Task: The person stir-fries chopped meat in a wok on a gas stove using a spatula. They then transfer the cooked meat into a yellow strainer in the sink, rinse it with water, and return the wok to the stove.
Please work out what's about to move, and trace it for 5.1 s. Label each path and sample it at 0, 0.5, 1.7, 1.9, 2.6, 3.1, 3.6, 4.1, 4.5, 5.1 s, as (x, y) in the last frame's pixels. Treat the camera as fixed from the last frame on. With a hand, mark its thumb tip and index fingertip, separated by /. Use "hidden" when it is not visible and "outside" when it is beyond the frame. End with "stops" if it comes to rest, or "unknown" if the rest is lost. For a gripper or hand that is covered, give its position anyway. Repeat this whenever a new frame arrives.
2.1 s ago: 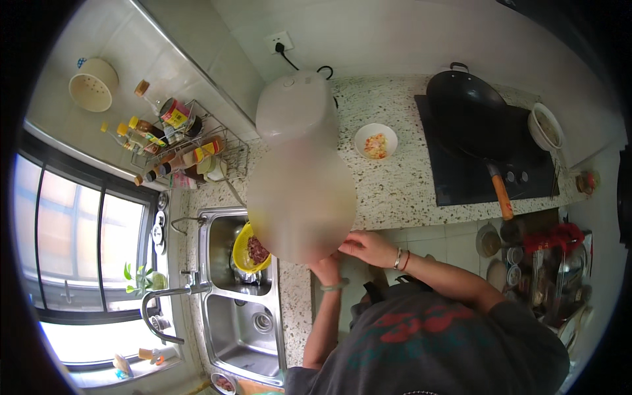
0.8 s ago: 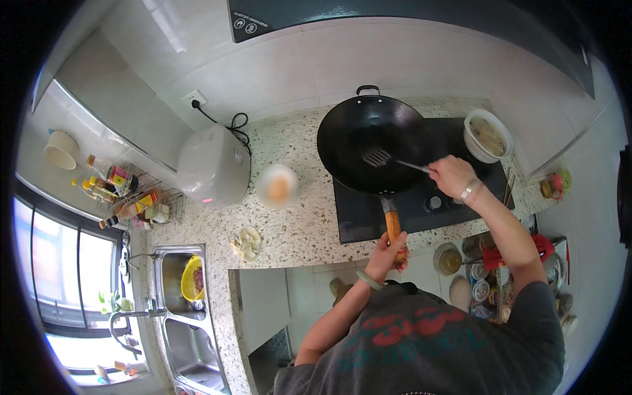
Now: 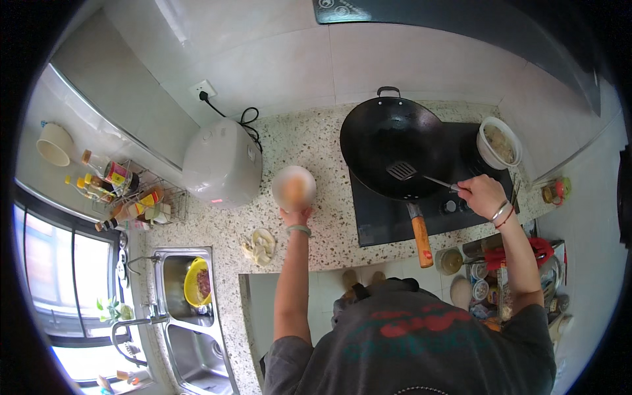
black wok with wooden handle: (394, 148) (394, 148) (403, 149) (403, 149) (402, 148) (401, 148) (400, 148) (401, 148) (405, 149) (281, 229)
slotted metal spatula: (430, 179) (421, 172) (432, 162) (433, 155) (443, 170) (450, 171) (450, 169) (428, 149) (398, 176) (313, 264)
small white bowl of chopped seasonings: (293, 188) (310, 202) stops
left hand: (293, 200)/(282, 203) (316, 214)/(303, 217) (420, 232)/(428, 233) (419, 232)/(427, 232) unknown
right hand: (460, 191)/(460, 186) (454, 190)/(453, 182) (457, 172)/(458, 169) (456, 173)/(455, 169) (470, 182)/(468, 178) (479, 181)/(477, 175) (478, 175)/(476, 171) (457, 178)/(461, 179) (420, 228)/(424, 230) (358, 317)/(365, 317)

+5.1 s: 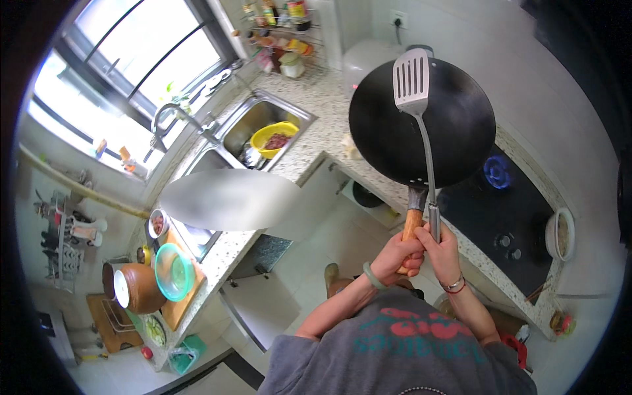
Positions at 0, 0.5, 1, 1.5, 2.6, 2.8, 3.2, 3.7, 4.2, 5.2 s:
black wok with wooden handle: (422, 122) (227, 106) (172, 121) (280, 87) (513, 167) (514, 161) stops
slotted metal spatula: (429, 158) (244, 149) (206, 170) (257, 147) (495, 223) (500, 180) (524, 188) (511, 189) stops
left hand: (424, 243)/(420, 241) (292, 228)/(291, 223) (260, 223)/(262, 222) (311, 221)/(312, 222) (482, 236)/(482, 237) (486, 237)/(485, 238) (490, 239)/(485, 238) (490, 236)/(485, 236) (490, 235)/(483, 237) (486, 232)/(482, 235)
right hand: (420, 230)/(424, 236) (274, 223)/(284, 219) (238, 224)/(243, 212) (291, 222)/(295, 222) (489, 225)/(486, 230) (492, 226)/(486, 231) (520, 234)/(527, 228) (516, 220)/(517, 209) stops

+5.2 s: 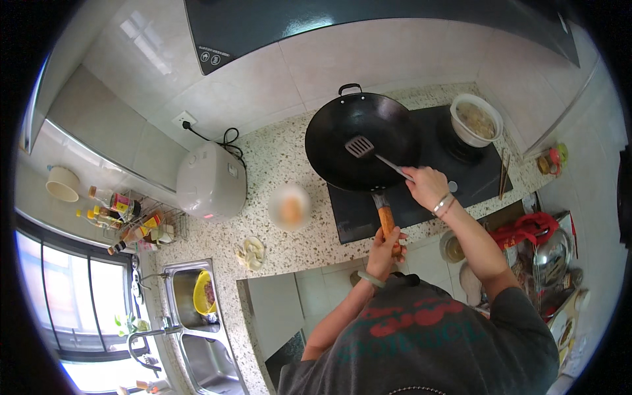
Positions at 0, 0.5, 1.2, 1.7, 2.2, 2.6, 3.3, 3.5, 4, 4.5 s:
slotted metal spatula: (386, 162) (393, 169) (399, 153) (395, 170) (387, 157) (401, 168) (395, 164) (398, 169) (411, 170) (406, 175)
right hand: (410, 182)/(406, 171) (420, 190)/(415, 180) (435, 170)/(426, 159) (427, 188)/(423, 178) (419, 172)/(415, 175) (430, 185)/(424, 192) (415, 185)/(413, 192) (420, 193)/(418, 200) (437, 216)/(442, 223) (424, 203)/(431, 215)

